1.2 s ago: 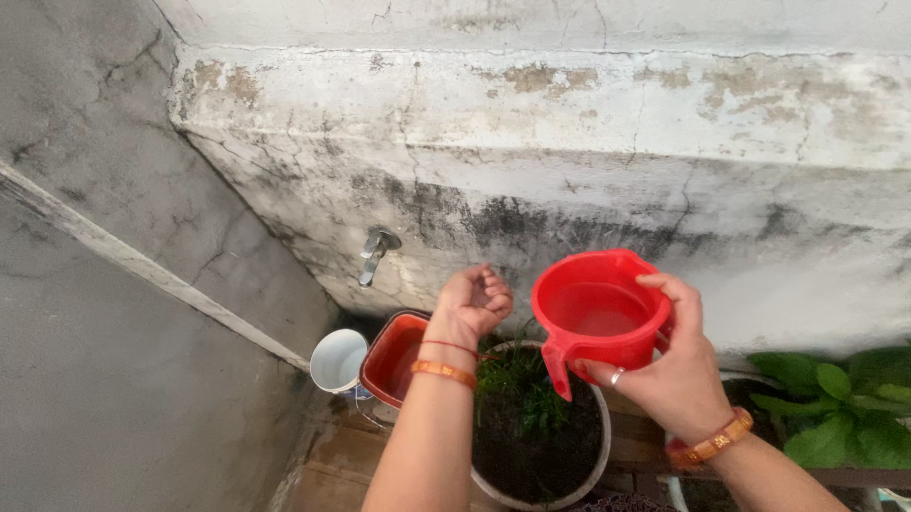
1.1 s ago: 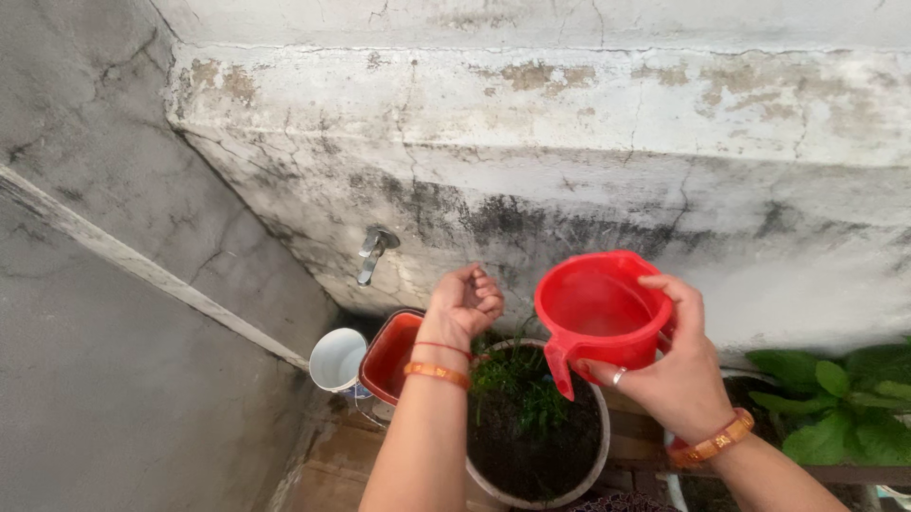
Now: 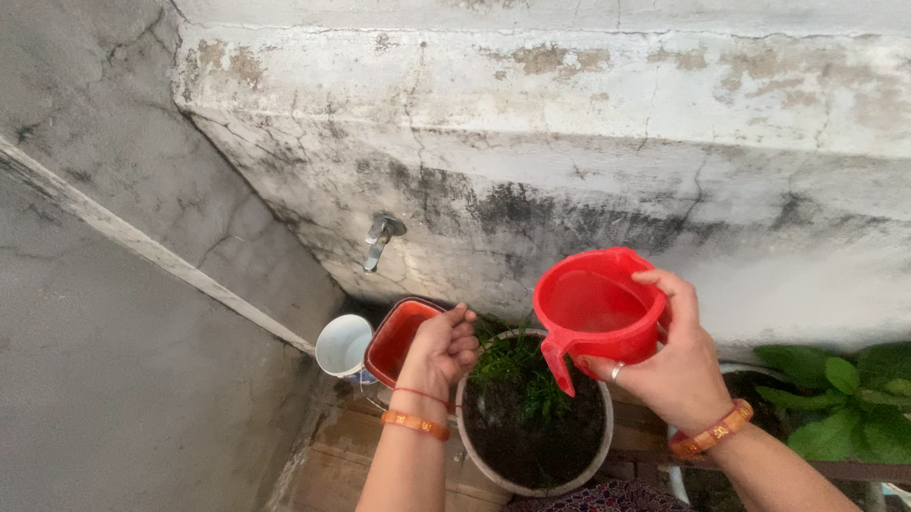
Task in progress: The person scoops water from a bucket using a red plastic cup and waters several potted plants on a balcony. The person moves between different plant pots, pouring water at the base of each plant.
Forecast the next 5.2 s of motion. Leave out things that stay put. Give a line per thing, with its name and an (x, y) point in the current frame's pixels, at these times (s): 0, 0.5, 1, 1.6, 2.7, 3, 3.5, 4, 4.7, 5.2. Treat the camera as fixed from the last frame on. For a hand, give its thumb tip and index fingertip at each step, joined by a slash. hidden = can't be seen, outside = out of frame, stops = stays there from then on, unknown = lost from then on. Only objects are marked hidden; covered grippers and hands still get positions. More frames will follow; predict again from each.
red plastic mug: (598, 313) (590, 314) (574, 333) (610, 319) (693, 343) (771, 366) outside outside outside outside
left hand: (461, 304)/(466, 318) (480, 302)/(488, 295) (520, 287)/(522, 294) (545, 292)/(560, 292) (637, 291)/(637, 280) (750, 401)/(723, 353) (864, 444)/(864, 411) outside outside outside
right hand: (583, 361)/(637, 274) (577, 367)/(627, 275) (575, 386)/(598, 290) (593, 369)/(657, 283) (662, 387)/(753, 321) (731, 406)/(845, 354) outside outside outside outside

